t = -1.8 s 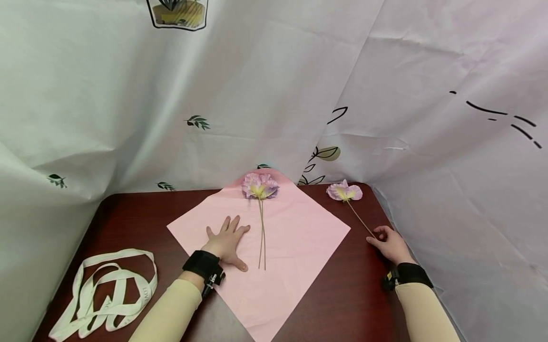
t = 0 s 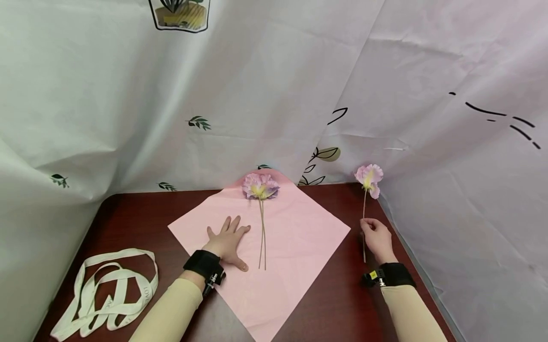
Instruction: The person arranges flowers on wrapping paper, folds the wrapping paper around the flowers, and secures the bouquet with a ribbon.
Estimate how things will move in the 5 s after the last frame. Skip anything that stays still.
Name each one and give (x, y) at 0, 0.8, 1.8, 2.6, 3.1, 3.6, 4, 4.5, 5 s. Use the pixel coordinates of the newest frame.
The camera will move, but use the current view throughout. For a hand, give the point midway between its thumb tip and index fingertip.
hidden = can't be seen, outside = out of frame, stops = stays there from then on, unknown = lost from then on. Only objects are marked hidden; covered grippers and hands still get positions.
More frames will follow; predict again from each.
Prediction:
pink artificial flower with long stem: (367, 184) (327, 181) (282, 190) (279, 188) (279, 190) (281, 190) stops
right hand: (365, 222) (316, 226) (272, 231) (271, 221) (268, 224) (270, 225) (271, 225) (287, 233) (301, 269)

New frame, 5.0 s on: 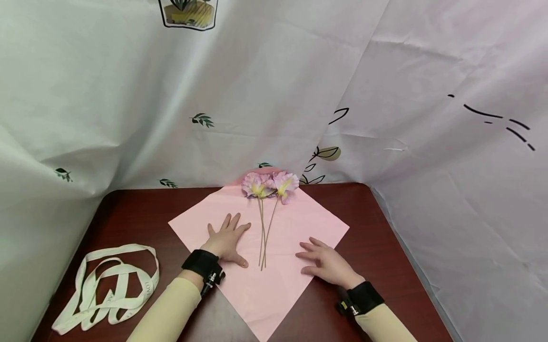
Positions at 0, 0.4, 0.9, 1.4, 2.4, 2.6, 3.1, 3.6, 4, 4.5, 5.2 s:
left hand: (249, 246) (250, 249) (240, 288) (238, 289) (235, 287) (233, 283) (227, 282) (227, 277) (226, 273) (231, 257) (249, 268)
right hand: (301, 266) (303, 275) (306, 281) (307, 280) (312, 274) (312, 274) (318, 279) (326, 281) (328, 279) (318, 272) (317, 270)

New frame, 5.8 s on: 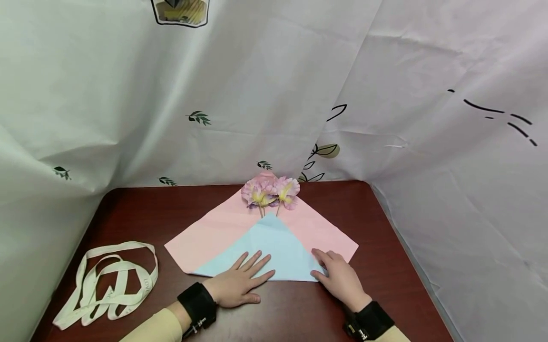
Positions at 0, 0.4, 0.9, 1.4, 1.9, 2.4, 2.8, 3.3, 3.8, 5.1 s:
left hand: (268, 290) (268, 290) (262, 288) (244, 282) (240, 279) (240, 278) (237, 276) (213, 260) (200, 260) (231, 262)
right hand: (314, 265) (275, 283) (283, 283) (290, 279) (298, 275) stops

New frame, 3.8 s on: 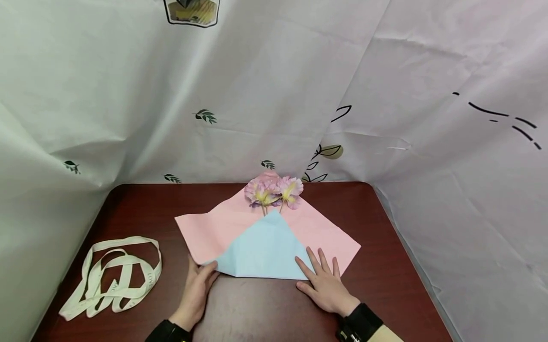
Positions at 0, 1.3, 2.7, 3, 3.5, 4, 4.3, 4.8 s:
pink and blue wrapping paper: (268, 235) (267, 234) (281, 233) (281, 233) (287, 235) stops
left hand: (203, 256) (233, 259) (259, 260) (257, 246) (259, 257) (257, 258) (259, 261) (263, 220)

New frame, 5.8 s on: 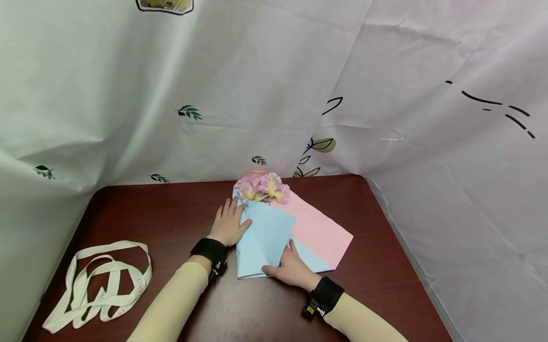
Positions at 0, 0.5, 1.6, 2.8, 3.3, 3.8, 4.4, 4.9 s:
left hand: (246, 215) (243, 207) (258, 255) (258, 264) (250, 243) (244, 217) stops
right hand: (267, 257) (267, 266) (265, 263) (248, 291) unknown

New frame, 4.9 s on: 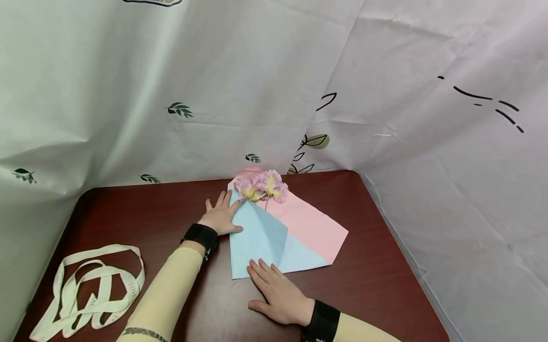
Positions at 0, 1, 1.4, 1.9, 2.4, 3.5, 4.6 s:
left hand: (242, 214) (248, 265) (249, 267) unknown

